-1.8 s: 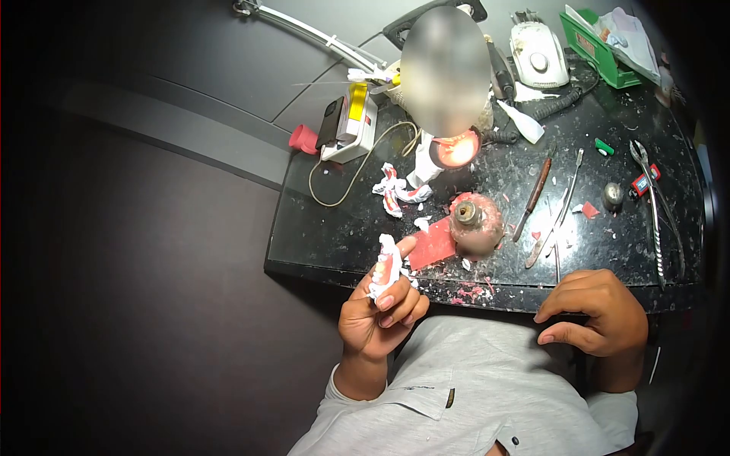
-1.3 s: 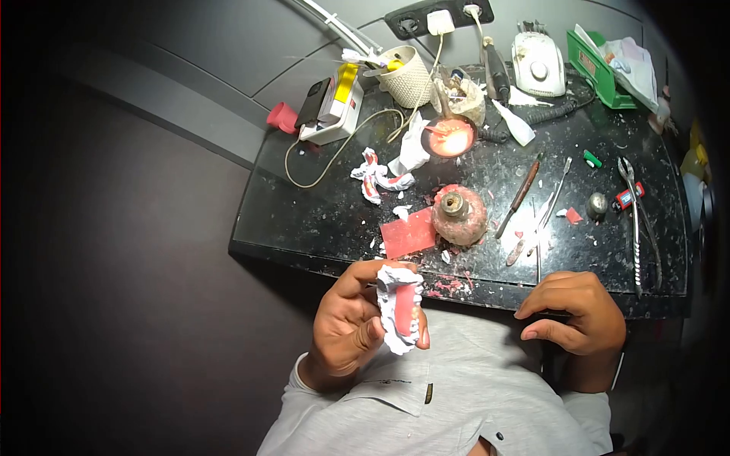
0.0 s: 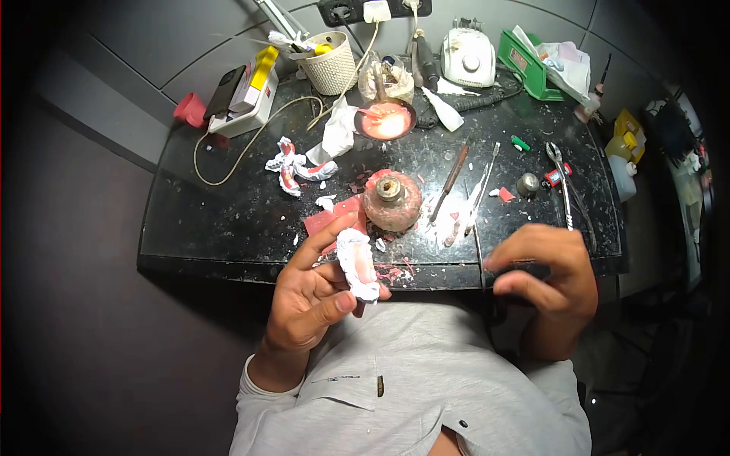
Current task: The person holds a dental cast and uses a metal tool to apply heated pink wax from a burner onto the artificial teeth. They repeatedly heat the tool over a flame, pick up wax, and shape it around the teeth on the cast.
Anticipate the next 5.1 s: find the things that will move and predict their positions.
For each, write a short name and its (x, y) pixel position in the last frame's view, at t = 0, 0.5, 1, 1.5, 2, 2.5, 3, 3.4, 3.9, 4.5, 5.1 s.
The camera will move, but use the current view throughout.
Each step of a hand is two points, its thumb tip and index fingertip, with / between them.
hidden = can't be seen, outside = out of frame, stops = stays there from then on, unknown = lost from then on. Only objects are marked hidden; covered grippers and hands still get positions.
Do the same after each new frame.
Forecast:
white dental cast with pink wax and teeth: (358, 264) (297, 283) (288, 260) (286, 259) (283, 262) (261, 243) (270, 267) (265, 292) (274, 274) (302, 259) (332, 310)
silver metal wax carving tool: (462, 217) (462, 217) (462, 217) (462, 217) (462, 217) (462, 217) (466, 210) (466, 213) (491, 191) (566, 190) (450, 336)
left hand: (350, 295)/(345, 216) (310, 329)/(282, 227) (295, 293)/(282, 220) (298, 293)/(279, 218) (296, 294)/(272, 220) (240, 256)/(270, 211) (226, 263)/(299, 231) (219, 283)/(296, 264) (222, 267)/(307, 235) (260, 265)/(317, 217) (301, 345)/(361, 260)
right hand: (497, 284)/(500, 262) (491, 200)/(470, 180) (497, 261)/(494, 234) (488, 250)/(498, 232) (551, 238)/(562, 220) (492, 185)/(477, 176) (499, 191)/(495, 190) (504, 197)/(498, 192) (527, 189)/(519, 185) (531, 201)/(534, 192) (388, 329)/(386, 315)

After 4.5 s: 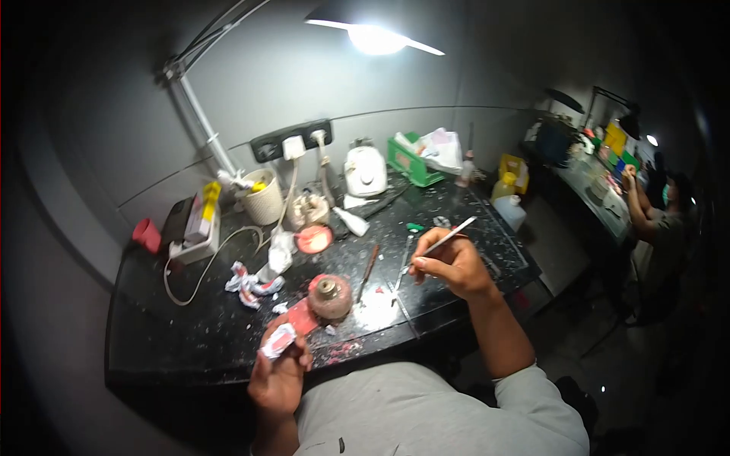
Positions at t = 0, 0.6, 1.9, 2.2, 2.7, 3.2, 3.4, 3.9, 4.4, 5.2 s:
white dental cast with pink wax and teeth: (279, 341) (312, 364) stops
silver metal wax carving tool: (440, 243) (394, 355) (389, 368) (388, 369) (389, 381) (389, 382) (394, 370) (397, 350) (383, 362) (391, 356)
left hand: (252, 347)/(282, 313) (299, 386)/(320, 332) (296, 386)/(313, 333) (293, 383)/(310, 330) (288, 378)/(312, 336) (281, 372)/(311, 334) (275, 366)/(313, 332) (293, 372)/(305, 325) (292, 378)/(307, 329) (288, 375)/(312, 328)
right hand: (418, 259)/(419, 254) (353, 361)/(348, 351) (343, 366)/(334, 354) (344, 366)/(334, 354) (340, 364)/(334, 353) (342, 360)/(337, 352) (348, 358)/(338, 350) (354, 349)/(348, 338) (337, 352)/(331, 347) (345, 354)/(336, 343)

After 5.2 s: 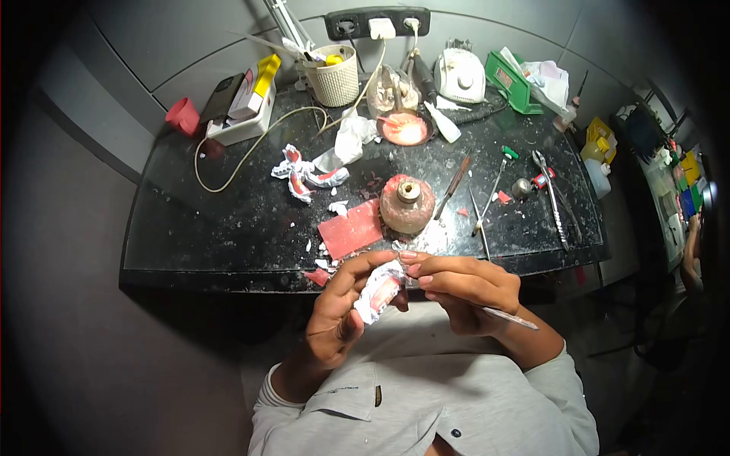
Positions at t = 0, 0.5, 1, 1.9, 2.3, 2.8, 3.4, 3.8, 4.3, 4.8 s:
white dental cast with pink wax and teeth: (381, 292) (376, 294) (376, 291) (385, 308) (384, 290) (386, 289) (385, 287) stops
silver metal wax carving tool: (479, 307) (473, 311) (468, 317) (520, 290) (480, 301) (472, 309) (474, 294) (472, 291) (472, 296) (474, 283)
left hand: (352, 317)/(387, 245) (358, 317)/(385, 249) (361, 317)/(382, 248) (390, 361)/(367, 261) (395, 338)/(374, 249) (391, 332)/(369, 244) (388, 329)/(373, 244) (389, 323)/(373, 241) (396, 319)/(374, 239) (396, 316)/(375, 241)
right hand: (426, 291)/(423, 277) (419, 296)/(417, 286) (419, 292)/(417, 286) (490, 284)/(487, 261) (429, 292)/(429, 276) (418, 309)/(413, 296) (419, 290)/(416, 278) (420, 288)/(415, 279) (419, 296)/(414, 288) (420, 293)/(414, 285)

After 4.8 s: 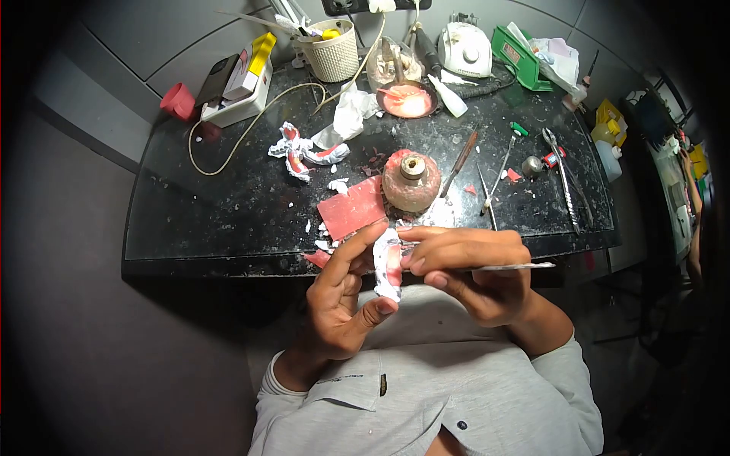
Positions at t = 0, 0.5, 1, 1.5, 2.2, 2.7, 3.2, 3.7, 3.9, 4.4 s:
white dental cast with pink wax and teeth: (388, 264) (384, 261) (387, 263) (378, 266) (369, 271) (372, 268) stops
silver metal wax carving tool: (484, 268) (478, 276) (545, 209) (530, 251) (543, 278) (528, 276) (467, 317) (472, 324) (473, 324) (478, 324)
left hand: (399, 304)/(376, 221) (394, 297)/(371, 213) (376, 276)/(359, 219) (374, 275)/(347, 231) (364, 283)/(332, 245) (372, 285)/(335, 250) (387, 290)/(352, 251) (387, 291)/(350, 254) (389, 295)/(349, 249) (387, 293)/(350, 245)
right hand: (425, 278)/(418, 270) (425, 282)/(415, 276) (525, 218)/(512, 200) (474, 250)/(479, 234) (487, 289)/(491, 255) (472, 271)/(490, 244) (419, 295)/(413, 268) (415, 290)/(410, 273) (417, 290)/(412, 273) (427, 294)/(421, 277)

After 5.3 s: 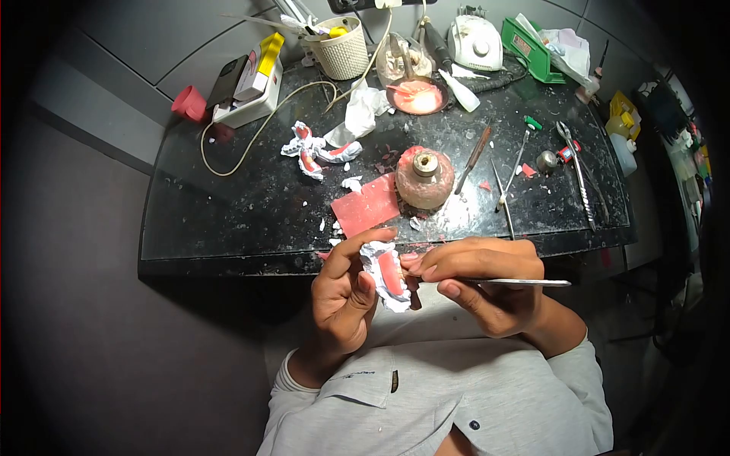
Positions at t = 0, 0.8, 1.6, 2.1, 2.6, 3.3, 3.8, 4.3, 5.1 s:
white dental cast with pink wax and teeth: (387, 275) (386, 275) (368, 267) (382, 248) (403, 271) (397, 277) stops
silver metal wax carving tool: (490, 282) (492, 272) (596, 202) (572, 236) (509, 323) (482, 340) (490, 332) (489, 330) (494, 324)
left hand: (365, 274)/(387, 230) (367, 273)/(389, 230) (348, 254)/(363, 197) (355, 233)/(378, 205) (363, 272)/(433, 245) (380, 295)/(423, 237) (365, 281)/(427, 245) (385, 291)/(426, 241) (373, 282)/(428, 251)
right hand: (437, 282)/(429, 271) (441, 277)/(431, 270) (603, 210)/(569, 203) (539, 222)/(528, 204) (449, 298)/(449, 273) (434, 293)/(434, 279) (438, 306)/(439, 277) (432, 300)/(433, 279) (442, 294)/(436, 282)

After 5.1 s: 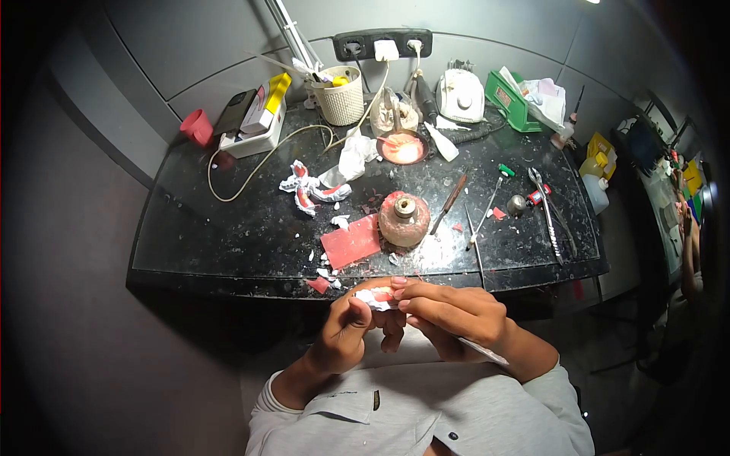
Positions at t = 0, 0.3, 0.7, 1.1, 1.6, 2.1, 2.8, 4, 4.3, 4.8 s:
white dental cast with pink wax and teeth: (379, 299) (381, 300) (381, 299) (382, 295) (375, 289) (376, 291) (375, 293) (378, 299) (376, 292) (375, 283)
silver metal wax carving tool: (459, 337) (463, 329) (459, 330) (453, 324) (450, 295) (448, 297) (450, 291) (444, 271) (470, 278) (453, 305)
left hand: (355, 299)/(403, 280) (358, 299)/(405, 283) (358, 298)/(403, 285) (360, 294)/(401, 283) (352, 277)/(380, 261) (354, 281)/(377, 268) (354, 280)/(377, 272) (348, 274)/(384, 273) (348, 271)/(381, 265) (362, 281)/(366, 258)
right hand: (413, 313)/(408, 301) (419, 312)/(413, 301) (420, 320)/(414, 297) (417, 307)/(411, 288) (411, 294)/(403, 280) (408, 295)/(399, 285) (410, 294)/(402, 285) (423, 281)/(406, 286) (434, 287)/(421, 274) (415, 279)/(414, 256)

